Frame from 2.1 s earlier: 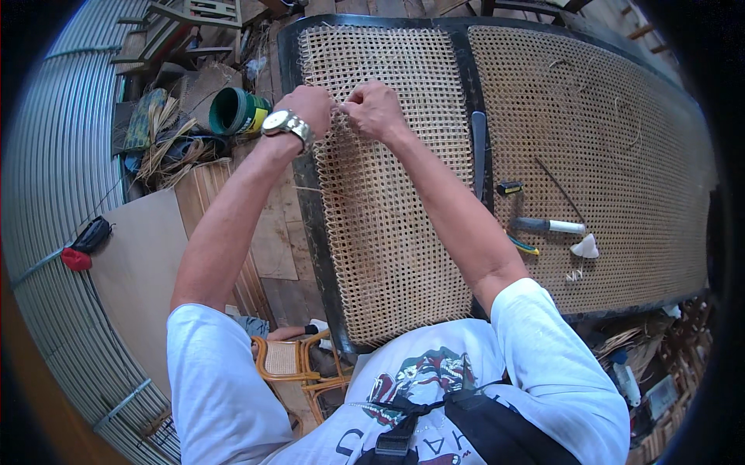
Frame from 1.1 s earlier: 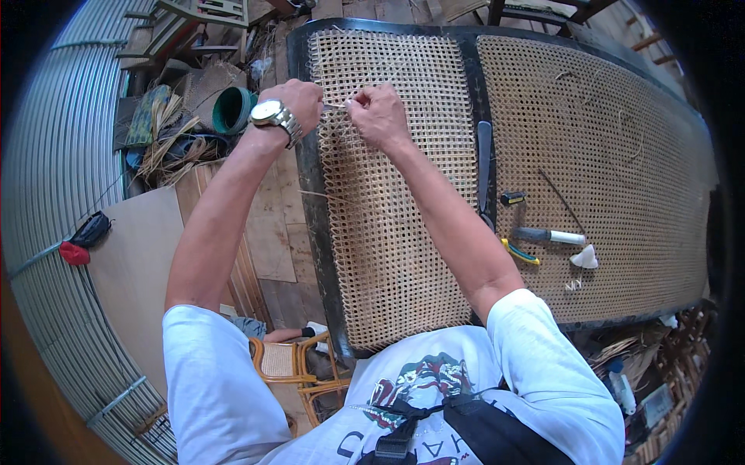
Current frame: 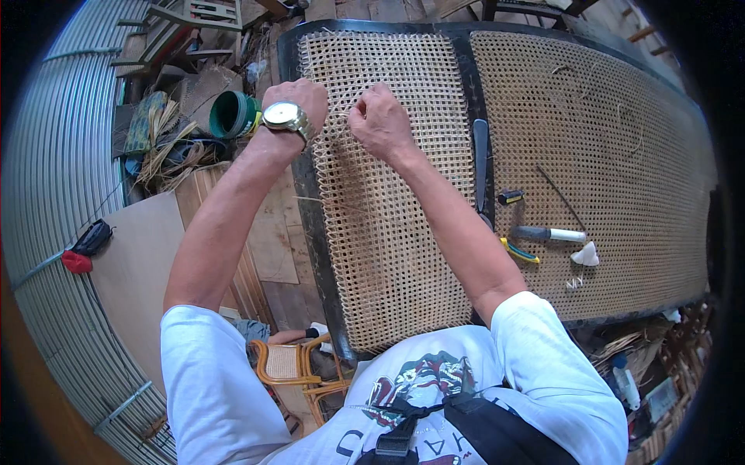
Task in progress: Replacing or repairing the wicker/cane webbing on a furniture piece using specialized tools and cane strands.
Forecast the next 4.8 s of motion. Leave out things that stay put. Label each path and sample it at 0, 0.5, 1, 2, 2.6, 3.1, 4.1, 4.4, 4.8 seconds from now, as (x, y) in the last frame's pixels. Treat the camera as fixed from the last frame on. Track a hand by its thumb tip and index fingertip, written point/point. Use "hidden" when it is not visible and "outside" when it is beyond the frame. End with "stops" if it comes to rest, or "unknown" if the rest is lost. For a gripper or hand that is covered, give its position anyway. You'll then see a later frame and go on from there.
small flat silver weaving tool: hidden (325, 112) hidden hidden hidden (307, 100) hidden hidden hidden
short cane strand: (346, 107) (336, 106) (296, 88) (330, 103) (292, 91) (318, 98) (315, 101) (296, 88) (313, 90)
left hand: (312, 102)/(307, 104) (330, 105)/(311, 115) (222, 78)/(215, 84) (313, 101)/(306, 101) (230, 68)/(218, 75) (297, 97)/(294, 97) (308, 98)/(296, 95) (270, 67)/(248, 80) (315, 85)/(305, 89)
right hand: (354, 110)/(362, 114) (341, 114)/(348, 113) (323, 115)/(330, 96) (341, 101)/(346, 102) (324, 113)/(329, 104) (324, 89)/(327, 91) (321, 99)/(331, 102) (332, 115)/(329, 104) (356, 128)/(355, 120)

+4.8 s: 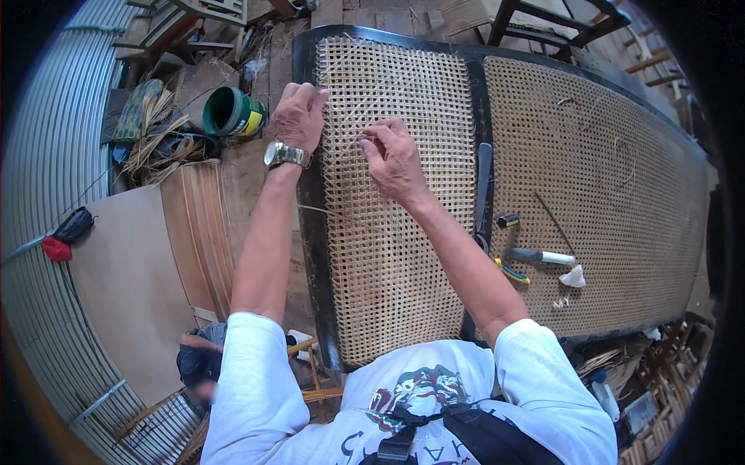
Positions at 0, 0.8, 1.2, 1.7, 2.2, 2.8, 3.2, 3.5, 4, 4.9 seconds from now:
yellow and green pruning shears: (501, 265) (501, 265) (501, 265) (523, 334) (544, 302) (358, 223) (323, 155) (313, 142) (397, 132) (494, 168)
short cane strand: (327, 98) (300, 85) hidden hidden hidden (319, 92) (324, 94) (317, 91) (255, 107) (320, 96)
left hand: (328, 93)/(315, 95) (292, 68)/(278, 79) (285, 78)/(278, 87) (374, 199)/(371, 195) (368, 192)/(363, 192) (312, 90)/(308, 95) (315, 84)/(315, 86) (314, 82)/(314, 82) (278, 92)/(280, 103) (323, 87)/(326, 96)
right hand: (365, 142)/(365, 133) (493, 297)/(507, 279) (468, 300)/(486, 285) (500, 290)/(512, 275) (501, 254)/(506, 230) (374, 205)/(367, 194) (343, 136)/(331, 152) (325, 121)/(323, 134) (394, 148)/(416, 119) (326, 105)/(331, 102)

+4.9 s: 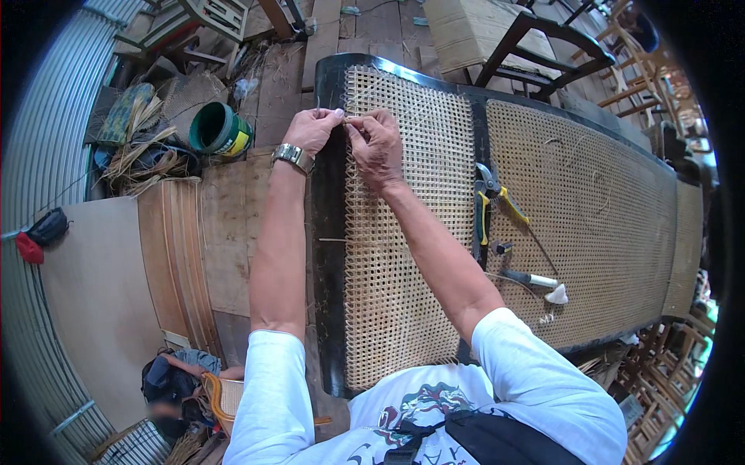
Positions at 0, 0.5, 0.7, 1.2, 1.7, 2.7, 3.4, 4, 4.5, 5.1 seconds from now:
small flat silver weaving tool: hidden hidden hidden hidden hidden hidden hidden (374, 308) (386, 302) (380, 326)
long cane strand: (466, 265) (466, 265) (466, 265) (466, 265) (466, 265) (466, 265) (476, 251) (472, 337) (477, 356) (496, 382)
left hand: (342, 111)/(341, 120) (357, 108)/(345, 107) (331, 126)/(323, 125) (332, 109)/(325, 117) (352, 111)/(331, 110) (405, 389)/(401, 386) (457, 229)/(452, 235) (398, 282)/(400, 281) (415, 277)/(413, 274) (404, 296)/(394, 295)
right hand: (348, 129)/(353, 126) (359, 118)/(366, 119) (341, 127)/(345, 131) (343, 119)/(355, 115) (417, 229)/(422, 227) (497, 349)/(499, 347) (501, 356)/(511, 348) (475, 340)/(471, 340) (485, 363)/(481, 365) (505, 390)/(503, 395)

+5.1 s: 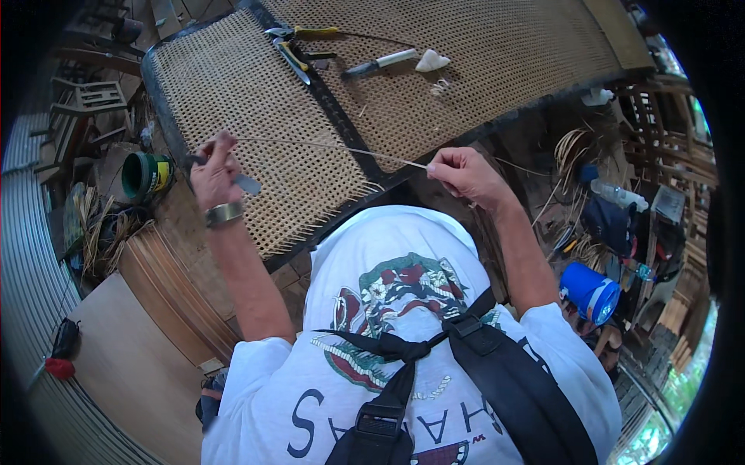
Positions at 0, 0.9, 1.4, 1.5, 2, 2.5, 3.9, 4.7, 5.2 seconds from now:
small flat silver weaving tool: (227, 174) hidden hidden hidden hidden hidden (293, 154) (374, 159) (380, 150)
long cane strand: (390, 158) (416, 189) (405, 150) (402, 165) (434, 180) (431, 180) (429, 130) (439, 136) (441, 124)
left hand: (219, 134)/(219, 142) (397, 164)/(396, 162) (395, 144)/(392, 139) (359, 147)/(357, 144) (303, 154)/(305, 155) (410, 167)/(409, 168) (273, 108)/(279, 117) (390, 108)/(381, 114) (476, 77)/(472, 81)
right hand: (429, 170)/(434, 179) (416, 149)/(402, 144) (410, 155)/(406, 153) (416, 165)/(414, 163) (481, 163)/(486, 150) (439, 183)/(435, 185) (485, 142)/(476, 138) (446, 141)/(438, 138) (479, 89)/(469, 100)

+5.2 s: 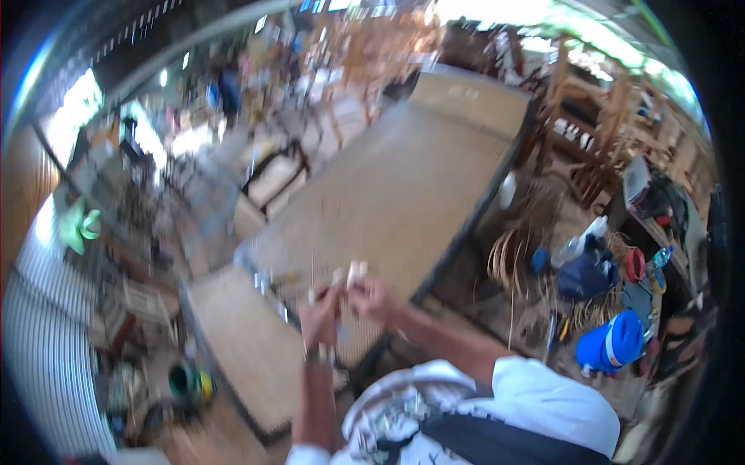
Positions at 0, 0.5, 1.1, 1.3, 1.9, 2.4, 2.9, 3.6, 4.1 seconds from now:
black and yellow handled tool: (287, 299) (287, 299) (287, 299) (287, 299) (287, 299) (287, 299) (287, 299) (271, 323) (234, 310)
small flat silver weaving tool: (314, 351) (313, 344) (255, 376) (255, 378) (272, 394) hidden hidden hidden (221, 333)
long cane strand: (337, 323) (330, 315) (312, 349) (307, 351) (309, 367) (391, 310) (378, 282) (363, 296) hidden
left hand: (338, 285)/(340, 288) (302, 302)/(304, 307) (250, 349)/(251, 352) (249, 352)/(250, 355) (282, 381)/(280, 384) (270, 378)/(253, 367) (261, 333)/(254, 330) (264, 324)/(261, 328) (225, 318)/(228, 321)
right hand: (347, 290)/(344, 300) (341, 317)/(342, 321) (349, 346)/(352, 348) (340, 349)/(343, 352) (319, 332)/(318, 318) (344, 324)/(344, 326) (330, 301)/(331, 300) (320, 272)/(321, 274) (301, 286)/(303, 279)

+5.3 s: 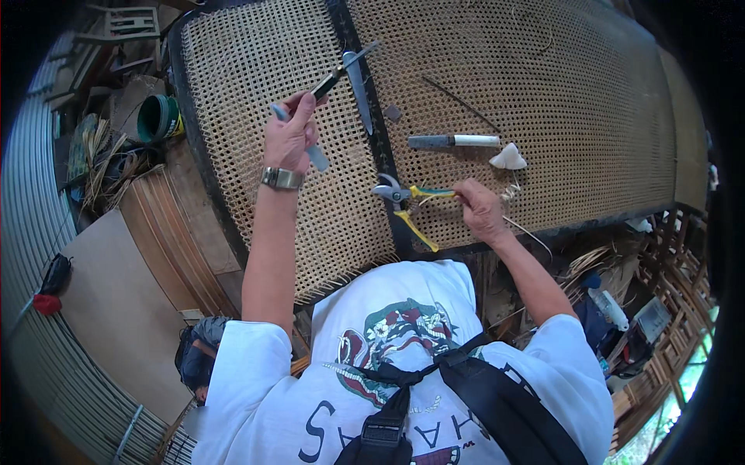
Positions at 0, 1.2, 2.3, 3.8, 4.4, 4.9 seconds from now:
yellow and green pruning shears: (410, 203) (416, 192) (435, 187) (398, 178) stops
black and yellow handled tool: (329, 81) outside outside outside hidden hidden
long gray metal knife: (359, 93) (359, 93) (378, 82) (403, 174) (403, 155) (403, 155)
small flat silver weaving tool: (300, 137) hidden hidden (250, 174) (186, 243) (163, 279)
long cane strand: (518, 228) (526, 216) (529, 217) (328, 164) (302, 190) (295, 202)
left hand: (308, 95)/(310, 91) outside (373, 109)/(364, 106) (243, 134)/(250, 140) (166, 210)/(171, 209) (141, 250)/(146, 248)
right hand: (459, 199)/(456, 190) (455, 190)/(455, 178) (449, 186)/(454, 175) (408, 186)/(408, 166) (439, 145)/(445, 114) (417, 133)/(406, 108)

